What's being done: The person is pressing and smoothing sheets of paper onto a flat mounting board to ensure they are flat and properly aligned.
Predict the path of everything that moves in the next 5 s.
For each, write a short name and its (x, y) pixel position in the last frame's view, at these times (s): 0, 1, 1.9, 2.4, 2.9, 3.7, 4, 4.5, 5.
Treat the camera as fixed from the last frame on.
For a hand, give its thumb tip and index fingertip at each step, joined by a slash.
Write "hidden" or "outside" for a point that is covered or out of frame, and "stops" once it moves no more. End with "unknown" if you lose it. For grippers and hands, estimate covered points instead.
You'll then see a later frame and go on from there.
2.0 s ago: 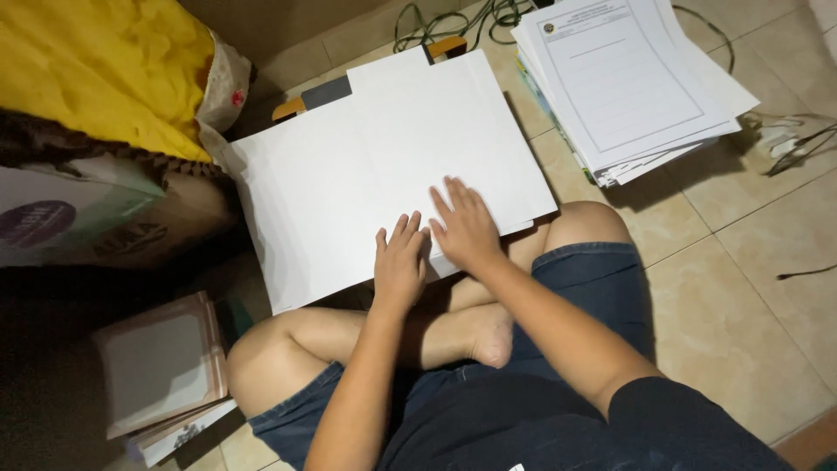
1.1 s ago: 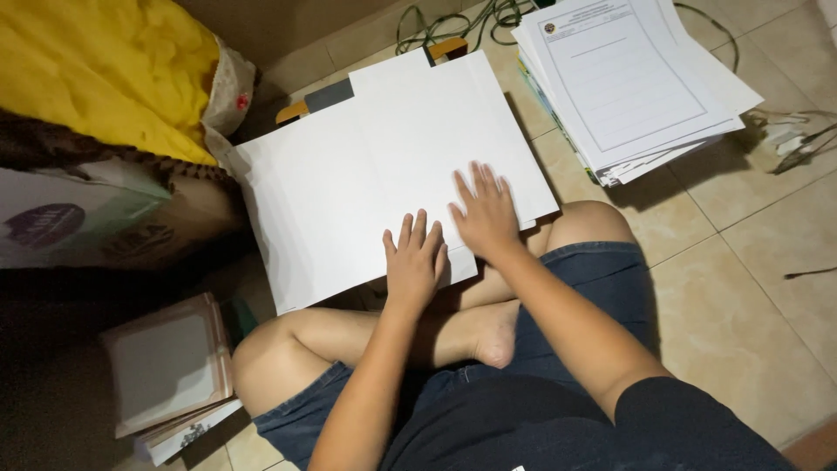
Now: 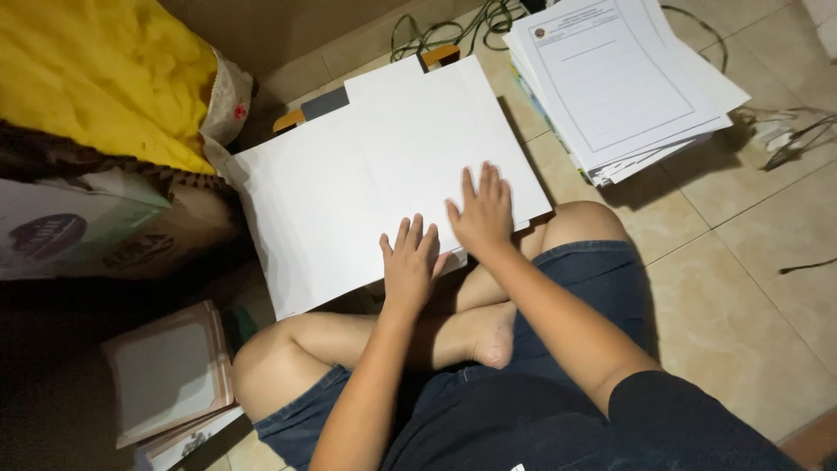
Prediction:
white sheet with a printed form on one side: (394, 183) (394, 183) (394, 183) (395, 185) (369, 197) (358, 199) stops
left hand: (451, 253)/(435, 228) (451, 254)/(435, 229) (439, 262)/(437, 230) (430, 253)/(433, 230) (420, 263)/(426, 236) (449, 266)/(453, 216) stops
right hand: (446, 203)/(466, 172) (438, 210)/(452, 179) (542, 192)/(534, 184) (542, 190)/(534, 184) (490, 219)/(489, 181) (451, 201)/(453, 172) (438, 161)/(443, 134) (437, 155)/(443, 129) (443, 180)/(448, 153)

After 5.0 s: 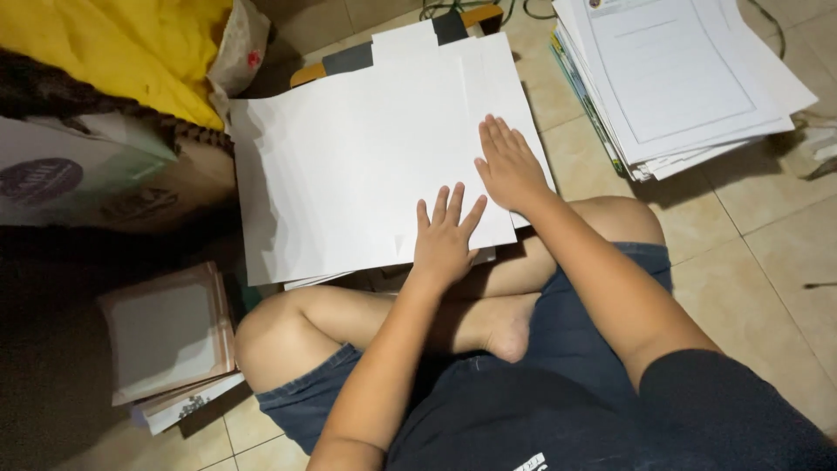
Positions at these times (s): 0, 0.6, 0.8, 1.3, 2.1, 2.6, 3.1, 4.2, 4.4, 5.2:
white sheet with a printed form on one side: (378, 170) (378, 170) (378, 170) (378, 170) (378, 170) (388, 161) (507, 216) (418, 172) (426, 177) (426, 177)
left hand: (477, 250)/(482, 199) (478, 251)/(484, 198) (475, 249)/(483, 197) (475, 249)/(483, 197) (476, 249)/(485, 197) (463, 235)/(486, 197) (464, 315)/(473, 281) (380, 170)/(356, 150) (388, 162)/(375, 140) (375, 154)/(343, 140)
right hand: (476, 157)/(482, 128) (477, 169)/(484, 138) (464, 109)/(472, 80) (467, 143)/(476, 115) (465, 99)/(477, 72) (529, 145)/(503, 140) (603, 131)/(602, 119) (402, 167)/(409, 137) (415, 146)/(417, 118) (473, 132)/(490, 101)

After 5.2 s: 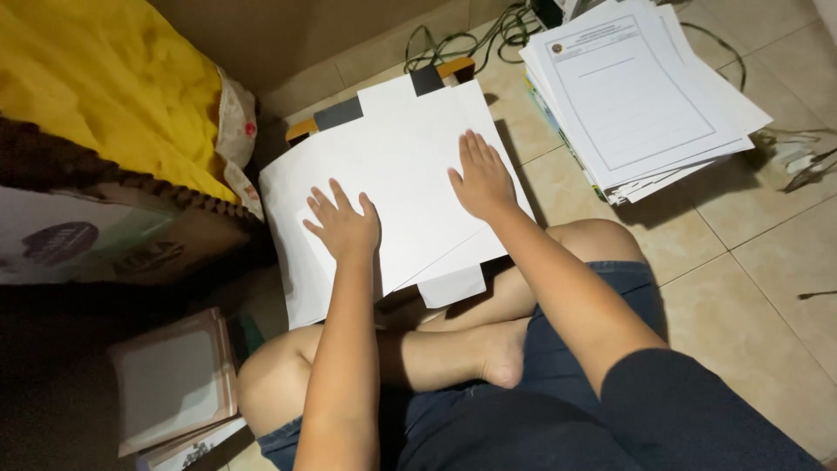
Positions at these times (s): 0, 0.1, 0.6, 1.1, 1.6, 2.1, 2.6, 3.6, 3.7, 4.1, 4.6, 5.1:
left hand: (361, 196)/(333, 186) (364, 196)/(334, 187) (342, 207)/(319, 195) (369, 202)/(350, 185) (397, 200)/(384, 179) (388, 200)/(376, 179) (365, 200)/(335, 188) (355, 203)/(334, 187) (369, 200)/(346, 182) (357, 198)/(341, 180) (408, 204)/(399, 181) (346, 196)/(324, 185)
right hand: (449, 171)/(464, 141) (456, 185)/(469, 155) (439, 160)/(453, 132) (425, 158)/(436, 129) (400, 195)/(404, 164) (392, 167)/(398, 134) (464, 191)/(477, 159) (440, 162)/(456, 133) (430, 169)/(446, 138) (430, 157)/(440, 128) (411, 182)/(408, 154) (468, 201)/(478, 172)

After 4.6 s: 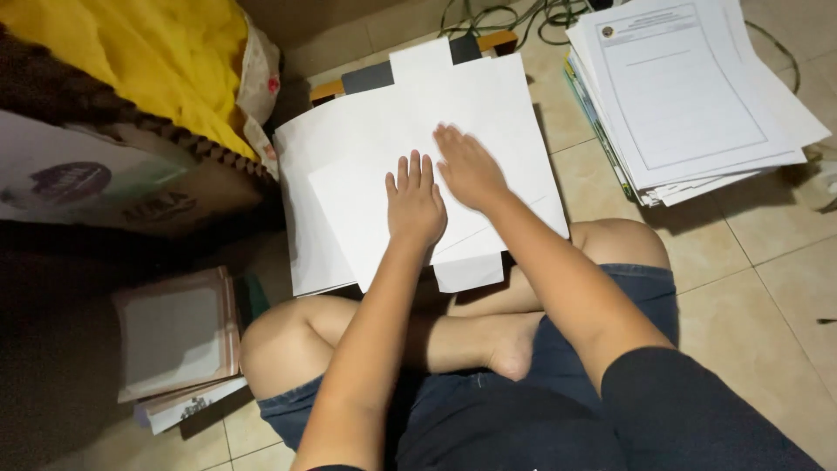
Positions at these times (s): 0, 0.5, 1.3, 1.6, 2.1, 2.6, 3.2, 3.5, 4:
white sheet with a printed form on one side: (425, 187) (425, 187) (435, 198) (417, 192) (501, 185) (667, 104) (687, 98) stops
large white paper sheet: (413, 150) (413, 150) (413, 150) (413, 150) (413, 150) (413, 150) (413, 150) (413, 150) (418, 187)
left hand: (433, 185)/(425, 160) (368, 170)/(346, 155) (352, 213)/(327, 219) (341, 211)/(322, 200) (524, 289)/(534, 269) (428, 254)/(434, 231) (455, 262)/(444, 227) (463, 287)/(447, 234) (430, 266)/(441, 243)
right hand: (438, 162)/(437, 132) (496, 188)/(509, 159) (493, 196)/(513, 165) (492, 202)/(503, 177) (533, 247)/(528, 234) (688, 171)/(721, 153) (661, 190)/(713, 170) (550, 214)/(559, 201) (552, 193)/(553, 178)

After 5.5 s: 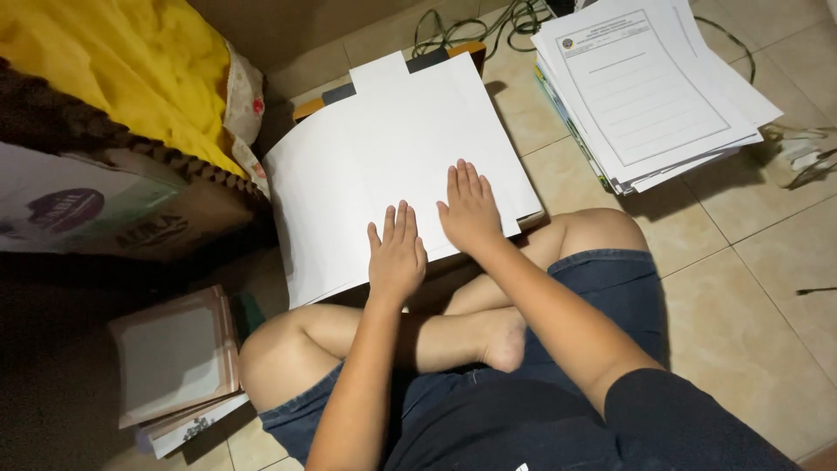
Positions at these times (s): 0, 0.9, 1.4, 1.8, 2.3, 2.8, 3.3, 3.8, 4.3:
left hand: (418, 240)/(412, 212) (416, 240)/(412, 211) (412, 234)/(410, 209) (425, 239)/(425, 219) (441, 251)/(424, 219) (443, 249)/(424, 219) (442, 254)/(424, 219) (442, 251)/(424, 224) (436, 249)/(433, 237)
right hand: (439, 203)/(453, 172) (434, 198)/(451, 170) (419, 208)/(428, 178) (425, 205)/(431, 175) (441, 194)/(451, 166) (435, 200)/(446, 172) (427, 216)/(432, 186) (498, 198)/(533, 170) (507, 197)/(506, 163)

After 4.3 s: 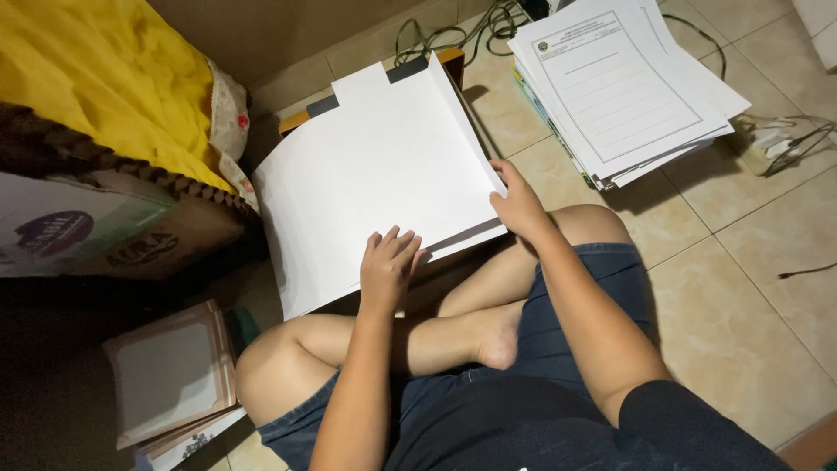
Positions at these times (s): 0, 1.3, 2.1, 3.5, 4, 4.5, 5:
large white paper sheet: (382, 184) (361, 201) stops
left hand: (425, 251)/(422, 239) (449, 249)/(455, 216) (449, 252)/(462, 225) (450, 251)/(454, 219) stops
right hand: (492, 195)/(488, 163) (464, 211)/(448, 189) (467, 210)/(447, 186) (434, 180)/(433, 153) (428, 173)/(428, 147) (420, 160)/(422, 134) (415, 137)/(415, 109)

